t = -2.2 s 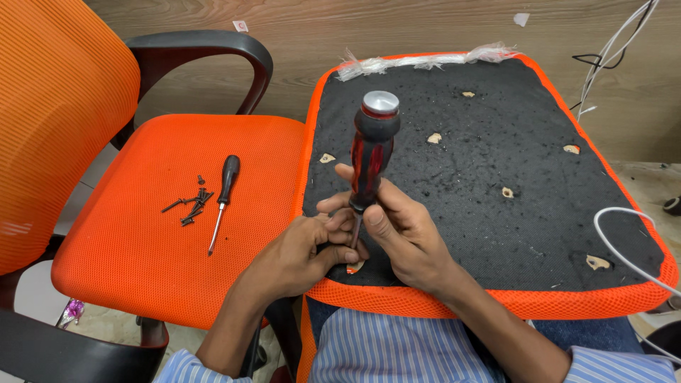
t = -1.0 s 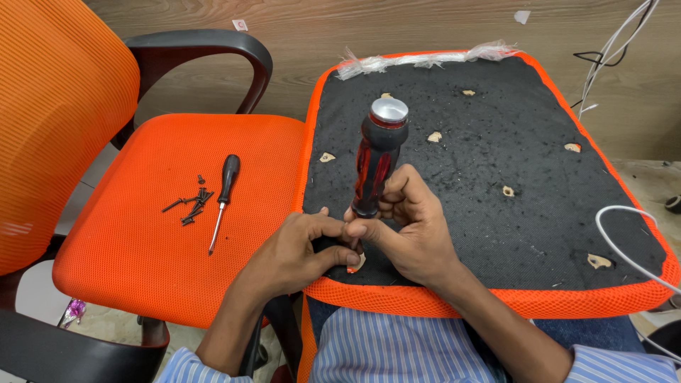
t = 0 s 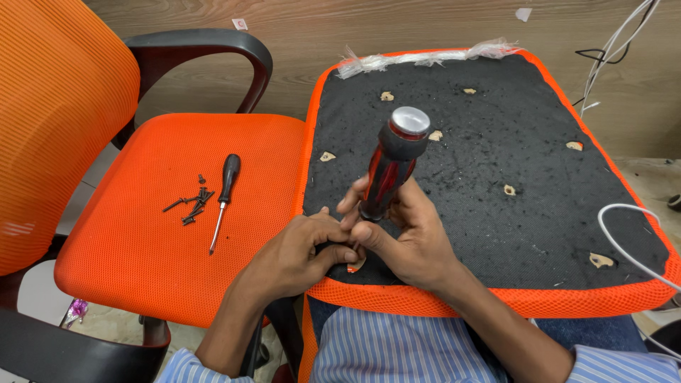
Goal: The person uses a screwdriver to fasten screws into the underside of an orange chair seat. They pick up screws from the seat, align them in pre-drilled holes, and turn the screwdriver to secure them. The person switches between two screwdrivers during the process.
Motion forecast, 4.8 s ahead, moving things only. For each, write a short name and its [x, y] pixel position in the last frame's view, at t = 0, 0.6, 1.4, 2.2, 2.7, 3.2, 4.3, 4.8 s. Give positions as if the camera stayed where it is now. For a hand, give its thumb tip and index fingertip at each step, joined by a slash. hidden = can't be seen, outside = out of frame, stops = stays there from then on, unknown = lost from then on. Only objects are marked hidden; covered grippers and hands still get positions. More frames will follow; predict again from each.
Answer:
large red and black screwdriver: [389, 174] [372, 179] [373, 183] [341, 176] [373, 177] [362, 174] [363, 176] [374, 167]
right hand: [355, 228]/[357, 185] [356, 233]/[355, 199] [347, 242]/[363, 212] [347, 230]/[354, 195] [362, 226]/[349, 197] [372, 217]/[339, 189] [357, 228]/[354, 201] [376, 211]/[342, 180]

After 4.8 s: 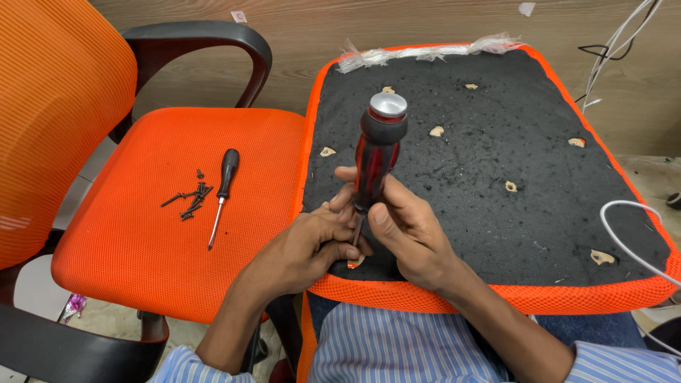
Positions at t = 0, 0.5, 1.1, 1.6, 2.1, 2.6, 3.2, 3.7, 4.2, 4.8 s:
large red and black screwdriver: [376, 164] [361, 169] [364, 167] [358, 165] [358, 186] [356, 182] [349, 170] [344, 174] [398, 162] [365, 176]
right hand: [378, 208]/[343, 176] [365, 215]/[346, 198] [368, 213]/[349, 196] [370, 212]/[346, 184] [347, 243]/[332, 207] [354, 233]/[341, 205] [361, 214]/[331, 193] [344, 229]/[353, 193] [365, 207]/[349, 173] [362, 222]/[349, 194]

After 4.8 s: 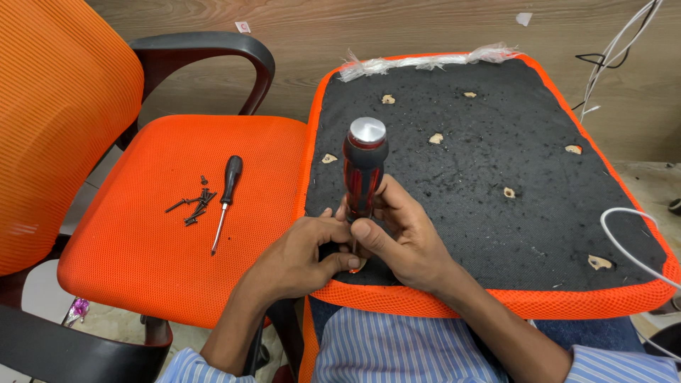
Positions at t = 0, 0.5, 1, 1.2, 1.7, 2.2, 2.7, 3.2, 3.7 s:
large red and black screwdriver: [363, 181] [383, 170] [357, 182] [356, 185] [360, 175] [344, 180] [335, 175] [355, 186] [367, 182]
right hand: [360, 226]/[347, 199] [377, 212]/[340, 190] [351, 232]/[351, 204] [346, 238]/[349, 201] [350, 226]/[348, 201] [354, 228]/[335, 211] [357, 217]/[336, 193] [342, 237]/[355, 211] [349, 232]/[342, 203]

